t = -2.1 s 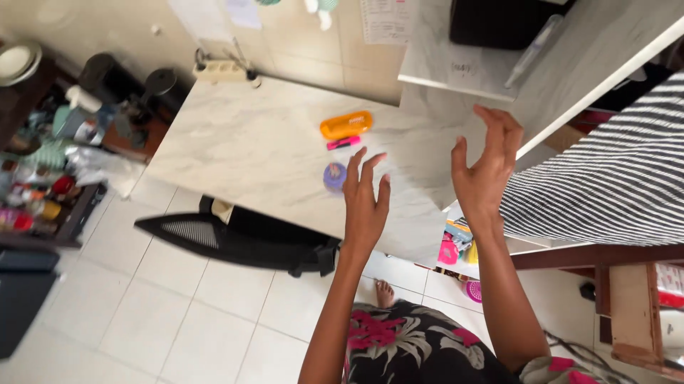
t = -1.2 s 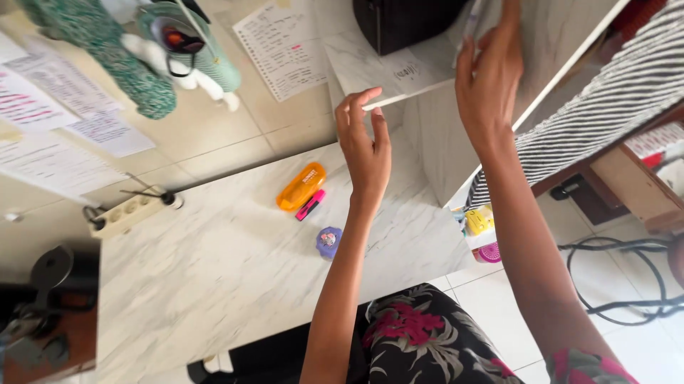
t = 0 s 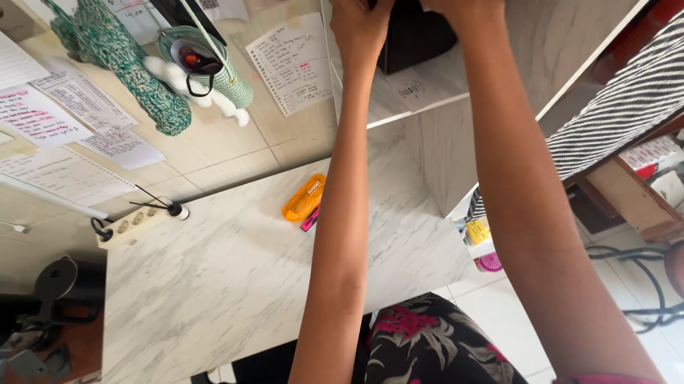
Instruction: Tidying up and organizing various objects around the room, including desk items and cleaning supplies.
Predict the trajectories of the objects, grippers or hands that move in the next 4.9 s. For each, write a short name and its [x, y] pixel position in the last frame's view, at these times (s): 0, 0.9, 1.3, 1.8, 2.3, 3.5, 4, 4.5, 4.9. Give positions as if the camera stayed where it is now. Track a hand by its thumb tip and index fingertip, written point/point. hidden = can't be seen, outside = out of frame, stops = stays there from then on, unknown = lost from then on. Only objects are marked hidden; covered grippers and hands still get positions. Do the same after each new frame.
white and lilac pen: [401, 161] [379, 251] [380, 245] [368, 93] hidden [254, 331] [238, 346] [280, 291] [281, 298]
black camera bag: [417, 37] [417, 37] [417, 37] [417, 37] [413, 18] [308, 306] [277, 312] [289, 311] [277, 304]
small flat black case: hidden [402, 254] [392, 250] stops
small white paper slip: [411, 90] [411, 90] [411, 90] [411, 90] [411, 90] [411, 90] [411, 90] [433, 99] [468, 129]
left hand: outside [408, 259]/[391, 255] [393, 250]/[378, 246] [394, 107]/[368, 81] [424, 10]/outside [315, 344]/[253, 311] [292, 340]/[248, 324] [313, 288]/[269, 277] [304, 304]/[267, 287]

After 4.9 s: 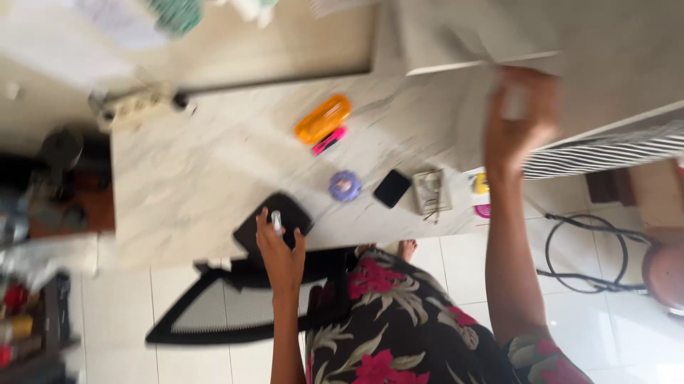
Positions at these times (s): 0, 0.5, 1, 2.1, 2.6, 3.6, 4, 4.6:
white and lilac pen: [277, 223] [236, 257] [225, 252] [222, 240] [224, 235] outside outside outside
black camera bag: [273, 226] [262, 233] [241, 242] [224, 247] [235, 242] outside outside outside
small white paper slip: [515, 102] [338, 233] [316, 222] [291, 246] [295, 241] hidden hidden outside
left hand: [297, 231]/[265, 211] [253, 248]/[233, 242] [243, 241]/[232, 246] [263, 254]/[229, 247] [274, 242]/[236, 242] outside outside outside
right hand: [507, 82]/[510, 78] [317, 208]/[330, 208] [293, 201]/[285, 193] [261, 228]/[263, 231] [297, 255]/[276, 204] outside outside outside

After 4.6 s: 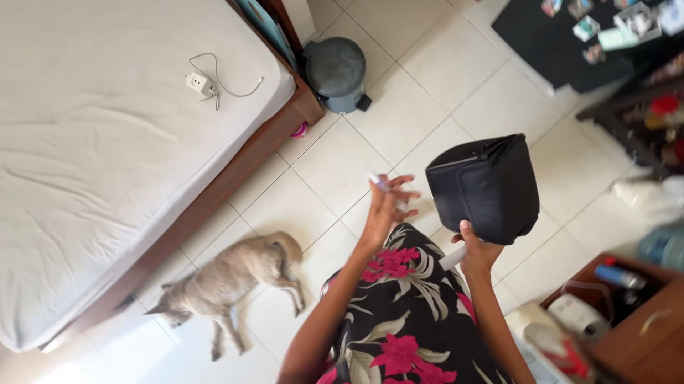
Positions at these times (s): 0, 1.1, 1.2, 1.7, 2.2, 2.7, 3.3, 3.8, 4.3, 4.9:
white and lilac pen: [379, 182] hidden hidden hidden outside outside outside outside [454, 29] [628, 128]
black camera bag: [483, 190] [340, 37] [346, 89] [334, 70] outside outside outside [420, 3] [474, 52] [640, 174]
small white paper slip: [453, 258] outside outside [354, 52] hidden hidden hidden hidden hidden hidden
left hand: [393, 185]/[395, 174] [312, 85]/[332, 89] [313, 107]/[328, 108] [322, 78]/[313, 93] outside/[318, 1] outside outside outside [431, 26]/[447, 51] [629, 152]/[611, 148]
right hand: [465, 223]/[488, 211] outside outside [357, 35]/[364, 33] outside outside outside outside outside [650, 188]/outside

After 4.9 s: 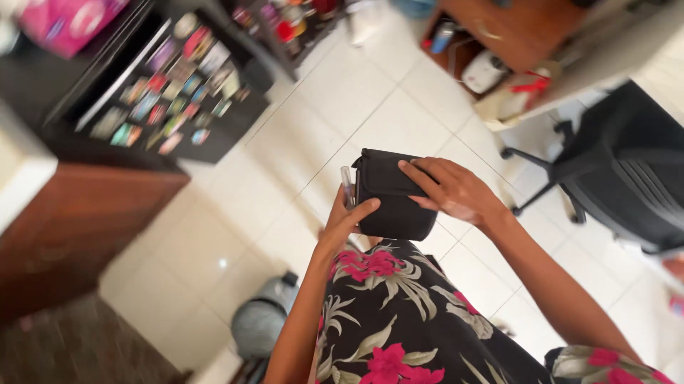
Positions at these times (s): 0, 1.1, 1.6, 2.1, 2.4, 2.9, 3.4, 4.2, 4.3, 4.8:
white and lilac pen: [348, 187] [618, 106] outside outside outside outside outside outside outside outside
black camera bag: [395, 195] [673, 170] outside outside outside outside outside outside outside outside
left hand: [375, 200]/[363, 185] [613, 120]/[595, 126] outside outside outside outside outside outside outside outside
right hand: [412, 200]/[403, 159] outside outside outside outside outside outside outside outside outside

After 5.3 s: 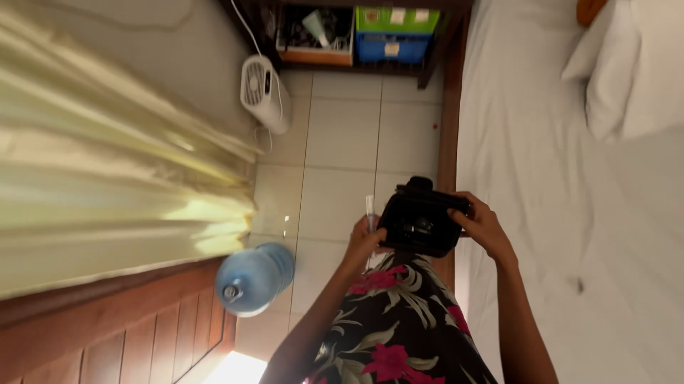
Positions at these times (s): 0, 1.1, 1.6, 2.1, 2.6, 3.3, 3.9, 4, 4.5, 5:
white and lilac pen: [370, 215] outside outside outside outside hidden hidden hidden hidden hidden
black camera bag: [421, 221] outside outside outside outside outside hidden hidden hidden hidden
left hand: [385, 231]/[385, 226] outside outside outside outside outside [272, 233]/[265, 263] [304, 263]/[301, 293] outside outside
right hand: [450, 211]/[447, 199] outside outside outside outside outside [196, 163]/[164, 168] [216, 217]/[183, 225] outside outside

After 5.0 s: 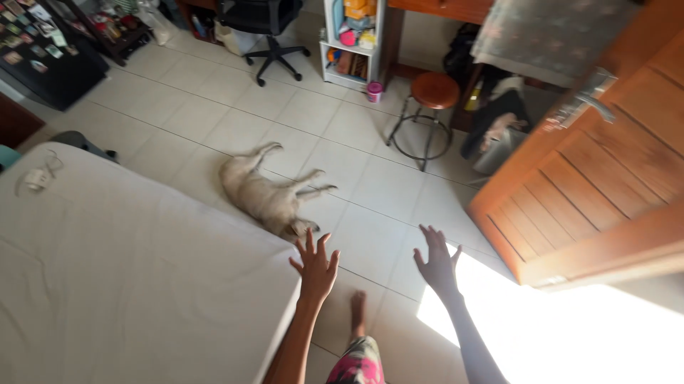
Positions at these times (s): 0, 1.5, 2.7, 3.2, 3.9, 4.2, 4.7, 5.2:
left hand: [338, 252]/[328, 235] outside outside outside outside outside outside outside
right hand: [415, 251]/[423, 226] outside outside outside outside outside outside outside

